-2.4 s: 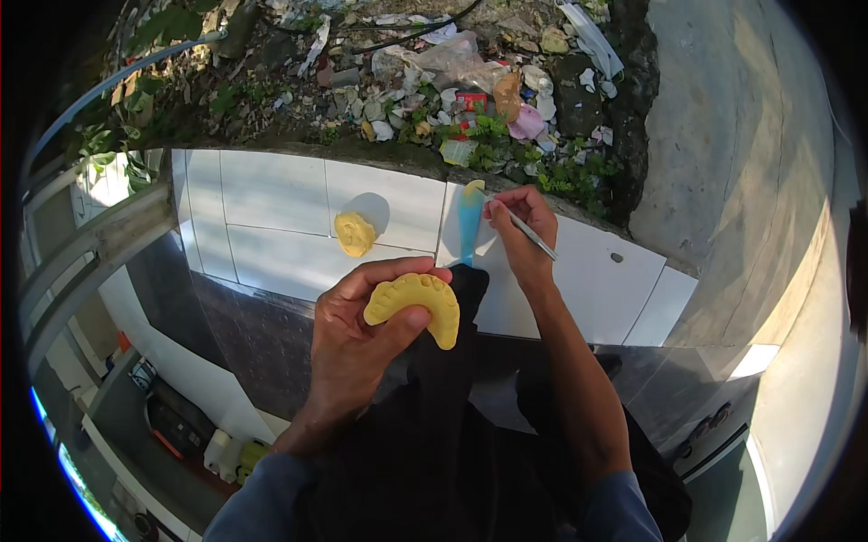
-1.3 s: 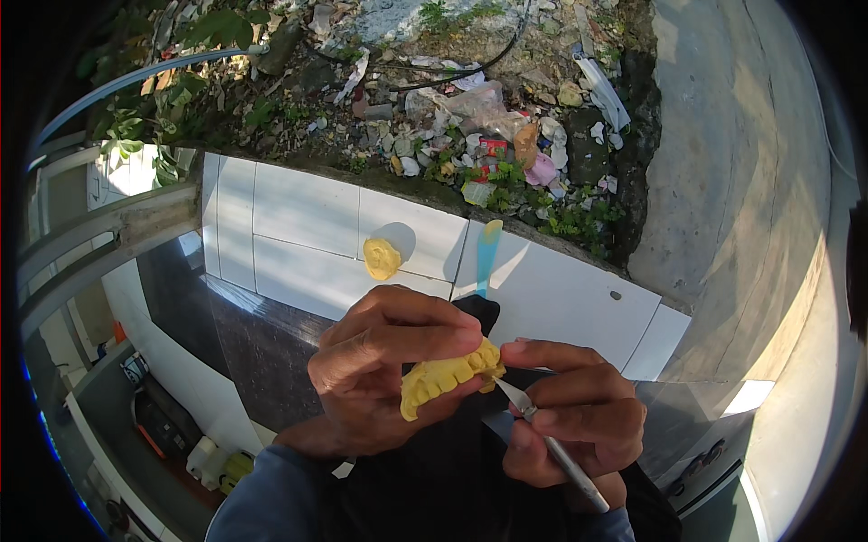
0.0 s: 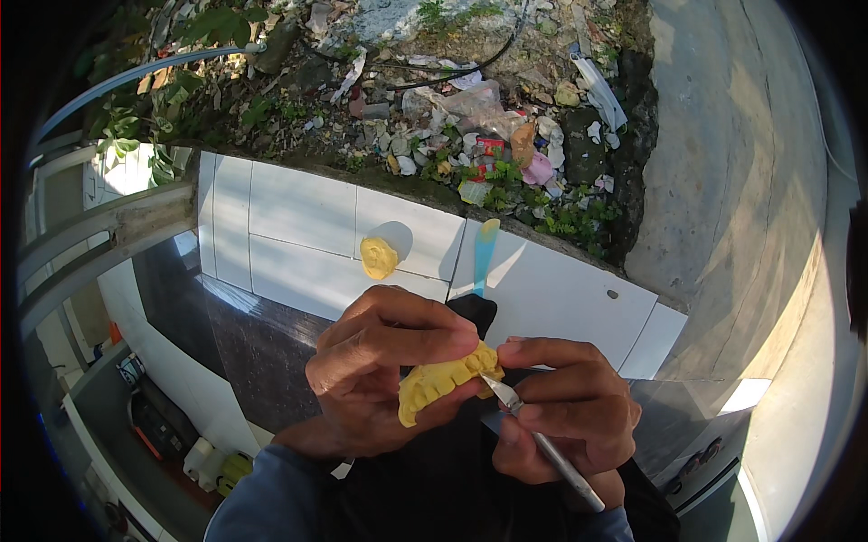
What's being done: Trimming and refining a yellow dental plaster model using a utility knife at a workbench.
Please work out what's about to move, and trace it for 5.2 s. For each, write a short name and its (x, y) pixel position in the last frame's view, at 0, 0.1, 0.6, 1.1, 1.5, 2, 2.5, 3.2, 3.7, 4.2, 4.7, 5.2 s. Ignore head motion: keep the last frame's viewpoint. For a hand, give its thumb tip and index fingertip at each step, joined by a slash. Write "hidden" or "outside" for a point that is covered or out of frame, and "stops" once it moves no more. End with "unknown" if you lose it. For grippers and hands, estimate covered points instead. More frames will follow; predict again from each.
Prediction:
yellow horseshoe-shaped dental plaster model: (448, 377) (448, 377) (449, 373) (454, 356) (457, 352) (450, 341) (422, 312) (432, 365) (433, 399) (432, 395) (428, 390) (424, 386)
silver metal craft knife: (541, 440) (541, 441) (563, 442) (555, 416) (563, 417) (585, 405) (542, 271) (542, 273) (534, 452) (530, 453) (530, 452) (569, 390)
left hand: (485, 384)/(467, 341) (485, 383)/(467, 341) (479, 384)/(465, 339) (475, 382)/(475, 318) (476, 376)/(476, 312) (466, 363)/(466, 305) (422, 324)/(420, 284) (436, 381)/(443, 330) (446, 419)/(457, 363) (442, 415)/(452, 362) unknown
right hand: (493, 408)/(528, 407) (492, 408)/(527, 407) (505, 413)/(545, 402) (498, 395)/(503, 371) (508, 394)/(509, 370) (554, 380)/(580, 353) (519, 250)/(522, 248) (513, 257)/(515, 254) (485, 438)/(519, 426) (474, 435)/(503, 422) (475, 432)/(501, 421) (523, 358)/(543, 343)

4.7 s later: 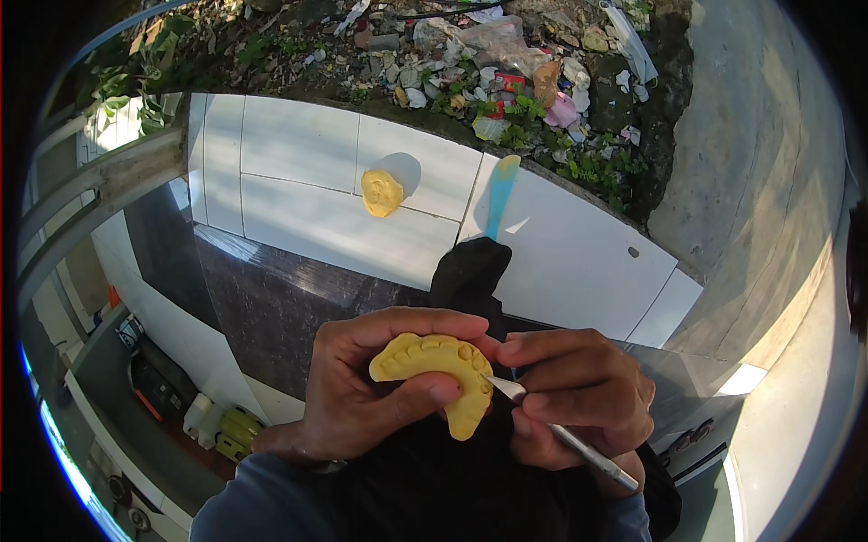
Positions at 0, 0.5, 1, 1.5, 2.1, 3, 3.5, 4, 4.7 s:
yellow horseshoe-shaped dental plaster model: (439, 351) (433, 345) (431, 309) (427, 296) (442, 321) (440, 313) (429, 310) (436, 321) (439, 324)
silver metal craft knife: (562, 434) (605, 358) (556, 196) (574, 227) (556, 398) (560, 380) (584, 355) (548, 354) (550, 352)
right hand: (494, 404)/(530, 395) (554, 315)/(578, 298) (523, 171)/(525, 171) (536, 202)/(539, 198) (501, 379)/(525, 359) (501, 362)/(513, 349) (528, 335)/(530, 300) (455, 364)/(488, 307) (467, 347)/(487, 302)

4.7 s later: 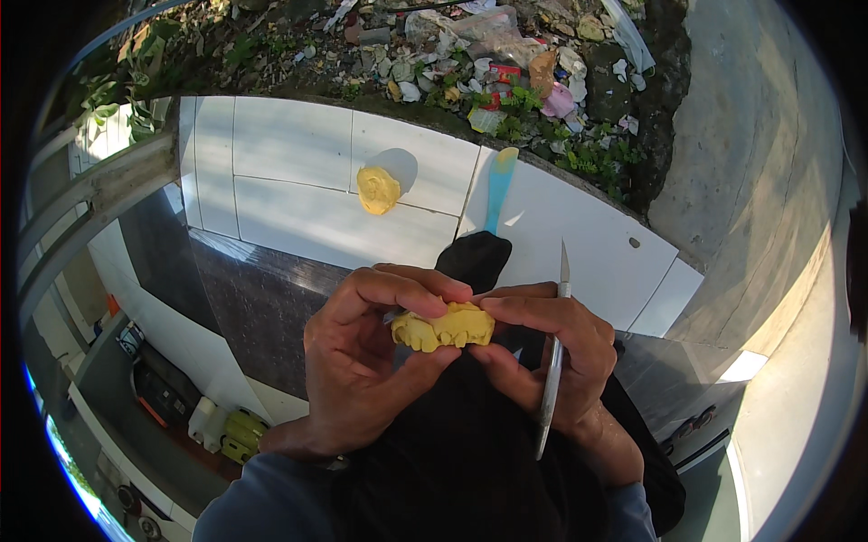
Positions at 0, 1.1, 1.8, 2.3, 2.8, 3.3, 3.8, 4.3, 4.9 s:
yellow horseshoe-shaped dental plaster model: (443, 327) (434, 322) (427, 268) (430, 268) (439, 301) (433, 310) stops
silver metal craft knife: (557, 351) (583, 258) (547, 194) (558, 198) (564, 377) (558, 395) stops
left hand: (453, 353)/(435, 302) (460, 349)/(433, 286) (445, 304)/(429, 235) (444, 305)/(432, 230) (459, 341)/(440, 262) (458, 359)/(435, 271) (456, 359)/(435, 272) unknown
right hand: (472, 348)/(492, 302) (570, 221)/(555, 197) (523, 175)/(528, 173) (531, 179)/(533, 178) (516, 367)/(535, 338) (503, 379)/(519, 357) (502, 379)/(520, 356) (501, 378)/(519, 355) (503, 374)/(516, 350)

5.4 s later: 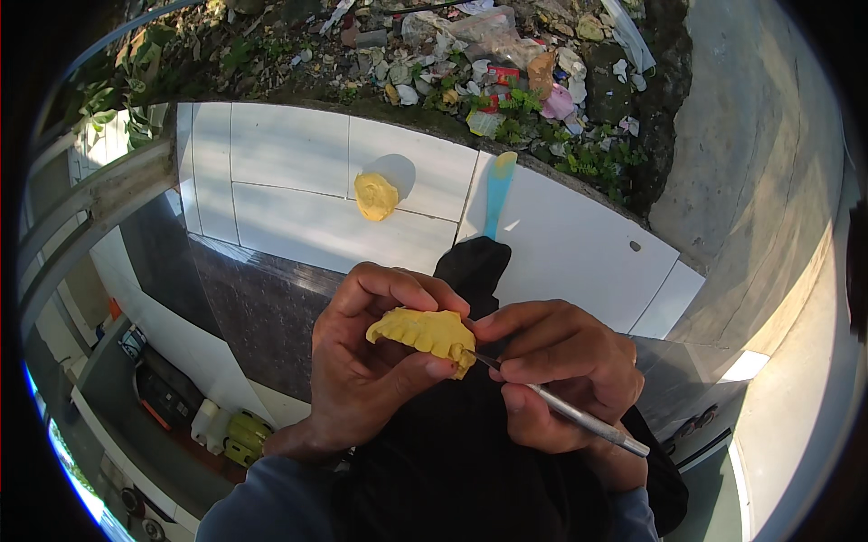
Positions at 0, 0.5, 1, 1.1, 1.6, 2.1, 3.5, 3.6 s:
yellow horseshoe-shaped dental plaster model: (427, 333) (429, 327) (442, 317) (441, 316) (428, 328) (437, 334) (438, 283) (436, 283)
silver metal craft knife: (556, 402) (557, 401) (578, 373) (575, 372) (544, 367) (538, 367) (560, 214) (565, 224)
left hand: (456, 370)/(422, 297) (456, 367)/(426, 289) (434, 343)/(442, 269) (436, 341)/(440, 272) (442, 355)/(415, 289) (450, 364)/(413, 303) (426, 312)/(413, 236) (421, 311)/(412, 235)
right hand: (493, 378)/(510, 365) (493, 380)/(508, 361) (516, 371)/(521, 328) (508, 367)/(520, 323) (462, 374)/(495, 311) (463, 358)/(484, 311) (531, 198)/(533, 194) (532, 206)/(533, 200)

